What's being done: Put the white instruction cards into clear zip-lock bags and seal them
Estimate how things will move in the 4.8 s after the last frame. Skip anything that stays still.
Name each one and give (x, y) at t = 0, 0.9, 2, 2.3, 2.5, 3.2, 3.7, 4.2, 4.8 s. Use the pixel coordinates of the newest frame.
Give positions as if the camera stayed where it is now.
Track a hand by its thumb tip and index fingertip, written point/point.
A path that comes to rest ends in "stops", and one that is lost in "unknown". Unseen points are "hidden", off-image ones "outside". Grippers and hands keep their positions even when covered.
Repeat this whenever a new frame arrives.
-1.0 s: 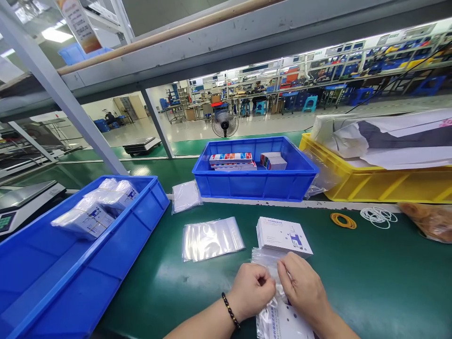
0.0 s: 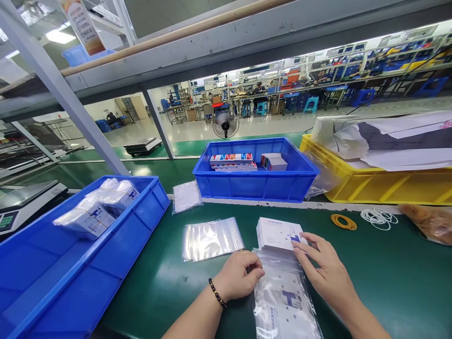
clear zip-lock bag: (282, 301) (274, 309) (277, 308) (276, 309) (279, 307) (281, 295) (285, 304) (285, 304) hidden
white instruction card: (284, 235) (288, 266) (277, 318) (276, 319) (279, 314) (282, 301) (285, 310) (285, 310) hidden
clear zip-lock bag: hidden hidden hidden hidden (213, 239) (213, 238) (246, 260) (248, 277) (252, 282)
left hand: (259, 272)/(259, 278) (269, 280)/(272, 284) (272, 274)/(266, 277) (272, 280)/(268, 284) (269, 272)/(268, 273) (229, 249)/(236, 248) (258, 265)/(264, 272) (264, 257)/(264, 274) (268, 273)/(259, 286)
right hand: (295, 251)/(289, 247) (302, 247)/(299, 246) (275, 271)/(287, 285) (272, 272)/(281, 289) (278, 268)/(280, 281) (289, 261)/(281, 256) (273, 269)/(263, 264) (276, 273)/(259, 260) (272, 268)/(282, 290)

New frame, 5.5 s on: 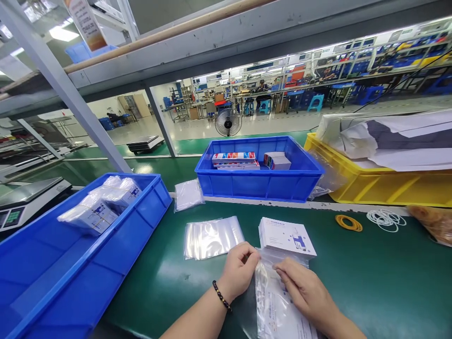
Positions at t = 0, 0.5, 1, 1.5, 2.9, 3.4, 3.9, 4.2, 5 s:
clear zip-lock bag: (278, 299) (285, 300) (285, 301) (285, 304) (283, 311) (279, 308) (278, 305) (276, 297) (270, 304)
white instruction card: (287, 236) (287, 236) (290, 235) (297, 239) (288, 273) (279, 318) (278, 313) (276, 307) (269, 313)
left hand: (259, 256)/(261, 265) (262, 272)/(258, 277) (267, 277)/(267, 282) (269, 279)/(271, 284) (276, 280)/(278, 287) (279, 277)/(272, 268) (274, 270)/(266, 272) (267, 258)/(261, 262) (270, 264)/(263, 268)
right hand: (279, 271)/(273, 277) (295, 263)/(293, 268) (311, 241)/(305, 239) (301, 244)/(301, 237) (301, 253)/(298, 251) (284, 278)/(282, 285) (283, 268)/(290, 282) (286, 264)/(291, 277) (281, 270)/(289, 283)

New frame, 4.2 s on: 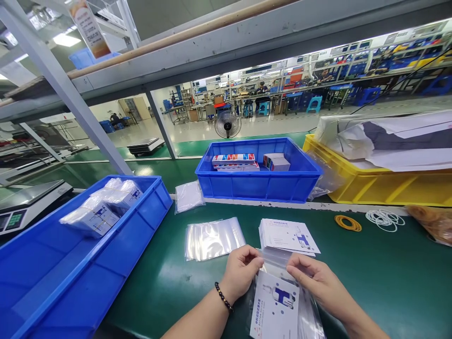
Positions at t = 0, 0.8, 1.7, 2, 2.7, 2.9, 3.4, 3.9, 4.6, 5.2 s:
clear zip-lock bag: (276, 297) (270, 303) (276, 293) (280, 294) (283, 303) hidden hidden hidden hidden hidden
white instruction card: (276, 306) (269, 313) (276, 299) (279, 299) (283, 307) hidden hidden hidden hidden hidden
clear zip-lock bag: hidden (214, 239) (214, 239) (214, 238) (256, 263) (252, 273) (253, 277) (263, 298) (275, 302) (277, 298)
left hand: (267, 258)/(261, 262) (269, 264)/(263, 268) (250, 247)/(255, 241) (233, 253)/(237, 236) (266, 271)/(268, 277) (279, 287)/(281, 289) (270, 261)/(266, 274) (273, 282)/(266, 292) (267, 278)/(273, 279) (257, 267)/(253, 272)
right hand: (285, 264)/(290, 277) (281, 270)/(289, 283) (292, 262)/(290, 270) (294, 259)/(289, 254) (277, 273)/(268, 269) (279, 271)/(263, 255) (274, 278)/(262, 264) (283, 264)/(290, 283) (284, 276)/(290, 292) (307, 238)/(313, 234)

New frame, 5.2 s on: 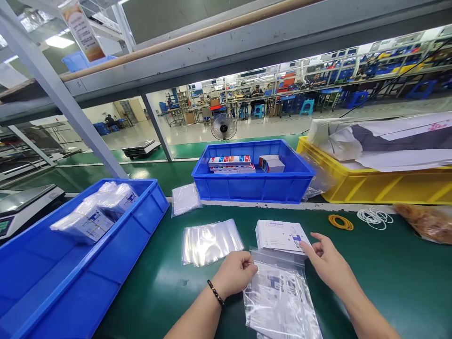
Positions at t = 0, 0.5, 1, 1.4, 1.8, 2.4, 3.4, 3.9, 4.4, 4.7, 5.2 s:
clear zip-lock bag: (274, 299) (282, 303) (282, 307) (281, 309) (276, 305) (279, 310) (282, 293) (284, 298) hidden hidden hidden
white instruction card: (284, 236) (298, 238) (281, 305) (281, 316) (277, 315) (280, 320) (284, 298) (285, 302) hidden hidden hidden
clear zip-lock bag: hidden hidden hidden hidden hidden (213, 242) (213, 241) (237, 249) (249, 272) stops
left hand: (255, 269)/(250, 274) (276, 290)/(271, 292) (276, 278)/(273, 286) (275, 275)/(267, 271) (272, 267)/(261, 270) (277, 278)/(269, 284) (232, 253)/(236, 247) (247, 257)/(254, 262) (267, 259)/(266, 278) (269, 259)/(264, 277) (267, 265)/(263, 279)
right hand: (302, 238)/(308, 234) (316, 237)/(319, 232) (282, 273)/(289, 288) (280, 275)/(279, 279) (278, 276)/(272, 271) (273, 274)/(281, 289) (287, 261)/(282, 258) (274, 272)/(271, 281) (276, 277)/(258, 257) (276, 278)/(257, 258) (268, 281)/(261, 270)

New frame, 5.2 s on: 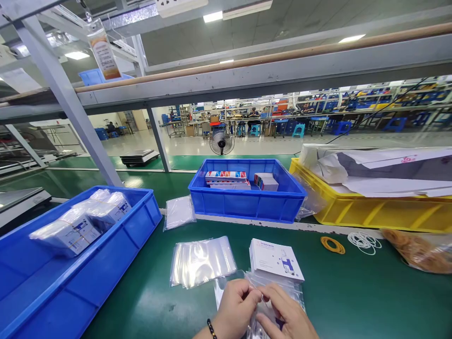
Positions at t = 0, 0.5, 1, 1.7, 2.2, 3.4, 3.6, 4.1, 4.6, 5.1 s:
clear zip-lock bag: (244, 298) (262, 322) (267, 329) (274, 331) (273, 333) (271, 332) (270, 332) (270, 335) outside outside
white instruction card: (277, 259) (277, 259) (277, 259) (277, 258) (279, 259) (268, 270) (267, 270) (262, 270) (277, 277) outside
white instruction card: hidden hidden hidden hidden hidden hidden hidden (279, 267) (256, 262) (256, 262)
left hand: (260, 289)/(255, 305) (262, 302)/(253, 315) (256, 298)/(261, 296) (259, 310)/(257, 313) (261, 313)/(263, 319) (261, 282)/(255, 300) (263, 283)/(253, 301) (260, 285)/(265, 304) (271, 324)/(268, 325) (271, 309)/(267, 317)
right hand: (261, 308)/(254, 295) (274, 288)/(273, 298) (271, 300)/(269, 314) (297, 264)/(294, 260) (292, 264)/(296, 260) (282, 274)/(282, 265) (282, 275)/(281, 266) (284, 276)/(283, 261) (300, 271)/(295, 260) (279, 325)/(276, 337)

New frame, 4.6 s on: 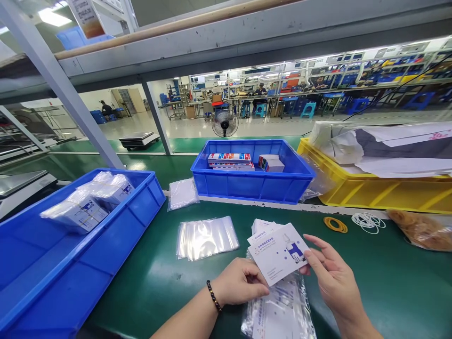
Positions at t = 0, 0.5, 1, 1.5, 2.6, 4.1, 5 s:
white instruction card: (280, 253) (267, 319) (269, 313) (269, 319) (276, 298) hidden hidden
white instruction card: (260, 235) (260, 235) (260, 235) (260, 235) (250, 225) (258, 254) (270, 259)
clear zip-lock bag: hidden hidden hidden (205, 238) (205, 238) (243, 277) (264, 285)
left hand: (272, 293)/(269, 293) (274, 280)/(269, 287) (269, 269)/(259, 273) (272, 277)/(265, 283) (244, 247)/(251, 257) (276, 290)/(278, 292) unknown
right hand: (304, 248)/(299, 238) (281, 294)/(276, 303) (277, 276)/(269, 262) (271, 274)/(277, 289) (291, 253)/(285, 243) (271, 273)/(260, 258) (269, 274)/(267, 284)

